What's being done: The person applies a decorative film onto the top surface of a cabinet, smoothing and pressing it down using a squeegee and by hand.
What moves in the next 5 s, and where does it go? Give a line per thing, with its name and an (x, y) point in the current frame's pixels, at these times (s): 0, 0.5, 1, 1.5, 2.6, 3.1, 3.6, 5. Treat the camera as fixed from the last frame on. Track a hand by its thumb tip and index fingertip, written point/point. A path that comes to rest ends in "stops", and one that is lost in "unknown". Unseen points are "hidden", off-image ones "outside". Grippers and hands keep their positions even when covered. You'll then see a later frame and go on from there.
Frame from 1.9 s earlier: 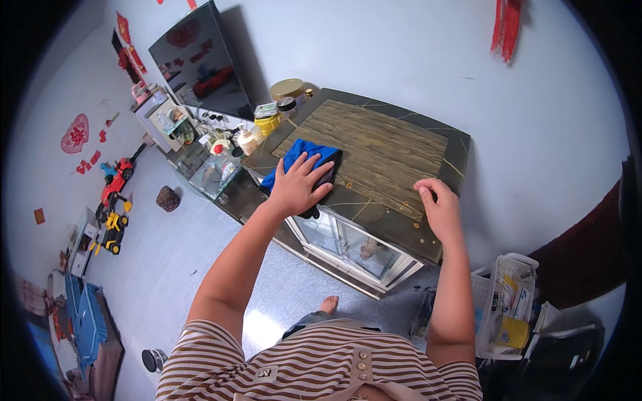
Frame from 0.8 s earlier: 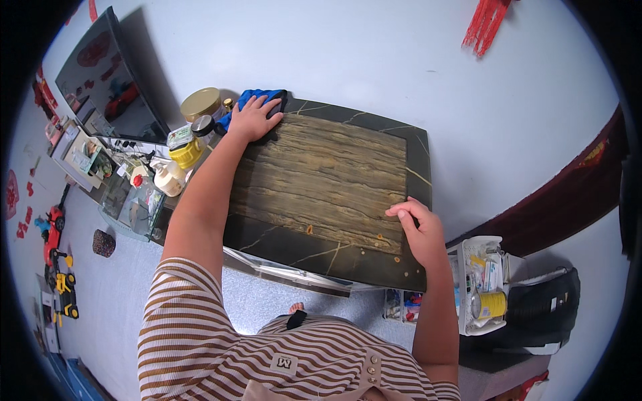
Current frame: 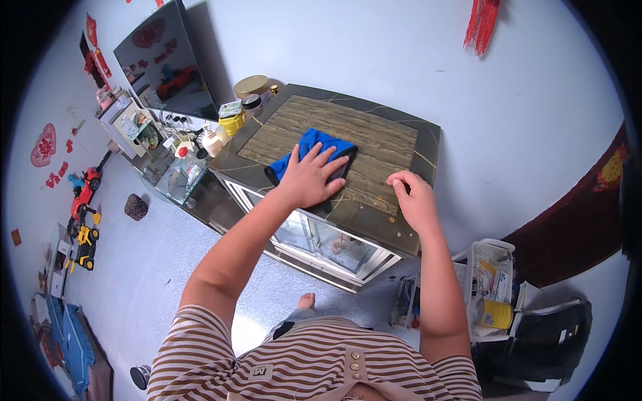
blue cloth with black trim: (313, 160) (301, 132) (373, 119) (419, 159) (416, 144) (422, 131) (408, 182) (423, 132)
left hand: (341, 181)/(343, 156) (330, 142)/(325, 124) (397, 135)/(397, 119) (434, 200)/(440, 190) (333, 177)/(330, 154) stops
right hand: (394, 181)/(393, 180) (394, 183)/(393, 181) (400, 184)/(396, 186) (425, 189)/(420, 190) (416, 138)/(435, 140) (425, 127)/(441, 134) (410, 180)/(435, 173) (426, 130)/(442, 135)

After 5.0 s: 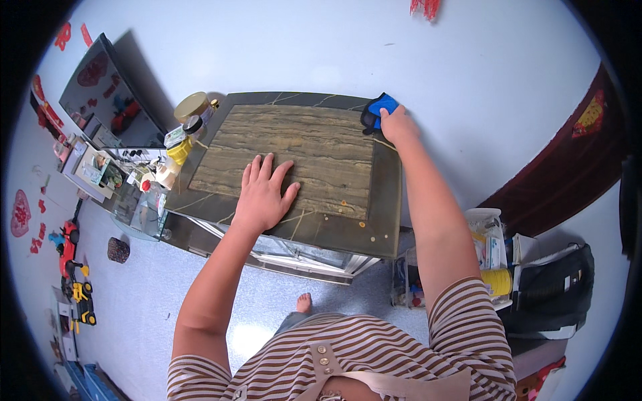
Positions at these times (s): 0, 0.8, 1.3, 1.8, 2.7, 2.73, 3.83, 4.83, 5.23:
blue cloth with black trim: (380, 112) (373, 199) (381, 133) (382, 110) (393, 186) (385, 193) (216, 207) (356, 238) (360, 238)
left hand: (294, 183)/(286, 159) (294, 180)/(285, 157) (295, 183)/(286, 160) (296, 184)/(287, 160) (295, 176)/(286, 155) (295, 176)/(286, 155) (194, 222)/(206, 197) (365, 261)/(374, 238) (361, 261)/(372, 240)
right hand: (382, 110)/(401, 111) (375, 199)/(401, 180) (380, 131)/(402, 129) (384, 106)/(402, 111) (392, 195)/(408, 164) (387, 205)/(405, 165) (212, 219)/(199, 195) (339, 248)/(330, 220) (346, 244)/(336, 216)

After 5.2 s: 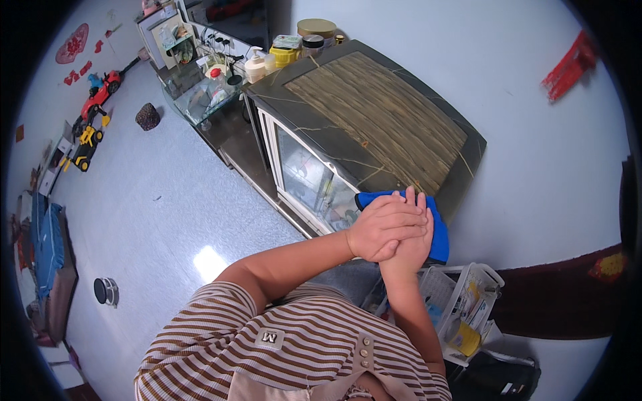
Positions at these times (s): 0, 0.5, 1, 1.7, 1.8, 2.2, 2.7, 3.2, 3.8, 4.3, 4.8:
blue cloth with black trim: (407, 223) (335, 153) (296, 117) (382, 193) (396, 206) (411, 221) (332, 146) (287, 106) (339, 146) (406, 213) (396, 205)
left hand: (400, 241)/(419, 229) (318, 160)/(336, 147) (270, 120)/(292, 108) (368, 216)/(388, 203) (385, 230)/(404, 218) (400, 245)/(418, 232) (316, 161)/(339, 149) (262, 105)/(283, 98) (324, 158)/(344, 148) (400, 237)/(416, 221) (386, 221)/(404, 207)
right hand: (388, 221)/(396, 193) (315, 157)/(320, 129) (277, 126)/(280, 102) (353, 197)/(362, 169) (364, 210)/(375, 180) (383, 220)/(393, 194) unknown

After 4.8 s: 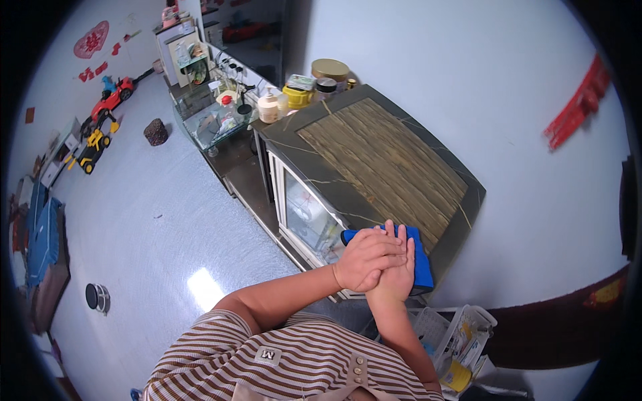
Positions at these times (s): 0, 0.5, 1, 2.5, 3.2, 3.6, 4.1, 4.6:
blue cloth with black trim: (394, 255) (329, 185) (302, 153) (384, 239) (302, 152) (320, 165) (399, 235) (418, 216)
left hand: (384, 272)/(402, 258) (309, 193)/(331, 182) (276, 155)/(297, 147) (371, 258)/(389, 244) (277, 150)/(296, 143) (312, 160)/(323, 162) (415, 248)/(416, 239) (435, 293)/(447, 290)
right hand: (370, 252)/(380, 226) (307, 191)/(311, 164) (282, 164)/(283, 139) (354, 241)/(365, 214) (281, 161)/(283, 138) (294, 178)/(300, 148) (376, 245)/(383, 218) (405, 212)/(413, 192)

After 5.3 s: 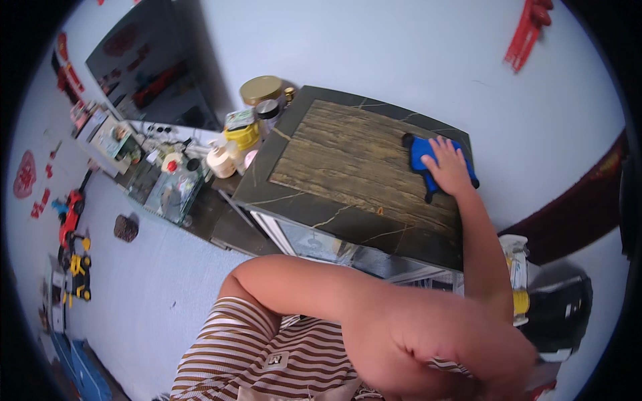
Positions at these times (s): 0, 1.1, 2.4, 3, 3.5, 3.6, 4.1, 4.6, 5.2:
blue cloth with black trim: (439, 162) (445, 147) (423, 213) (423, 139) (418, 139) (415, 146) (388, 198) (390, 161) (379, 117)
left hand: (463, 393)/outside (374, 159)/(374, 139) (367, 161)/(373, 144) (360, 167)/(367, 148) (357, 156)/(367, 146) (355, 153)/(366, 142) (355, 147)/(366, 134) (332, 165)/(339, 145) (326, 169)/(333, 149)
right hand: (422, 158)/(432, 140) (426, 137)/(445, 128) (396, 204)/(425, 186) (402, 127)/(424, 121) (398, 127)/(420, 120) unknown

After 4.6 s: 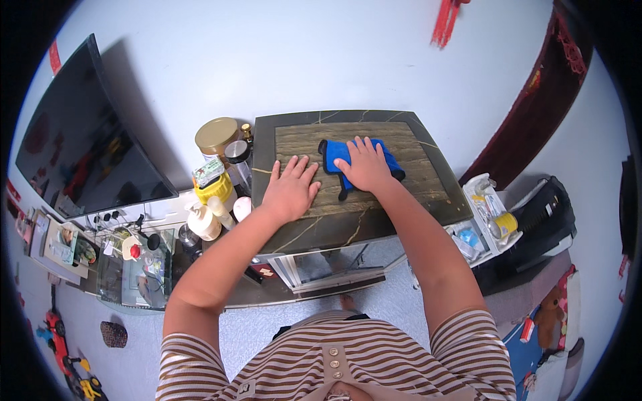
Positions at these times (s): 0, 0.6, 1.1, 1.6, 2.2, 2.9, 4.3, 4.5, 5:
blue cloth with black trim: (360, 161) (329, 126) (336, 157) (346, 206) (322, 136) (317, 146) (300, 133) (297, 130) (322, 158)
left hand: (316, 185)/(312, 165) (314, 191)/(310, 170) (299, 173)/(298, 159) (291, 204)/(293, 181) (293, 215)/(291, 196) (285, 211)/(285, 185) (292, 218)/(289, 196) (289, 216)/(288, 199) (287, 207)/(287, 197)
right hand: (336, 161)/(351, 141) (309, 124)/(323, 110) (313, 161)/(326, 139) (321, 215)/(327, 181) (299, 135)/(311, 120) (297, 147)/(307, 130) (275, 131)/(274, 122) (273, 127)/(274, 118) (298, 159)/(296, 144)

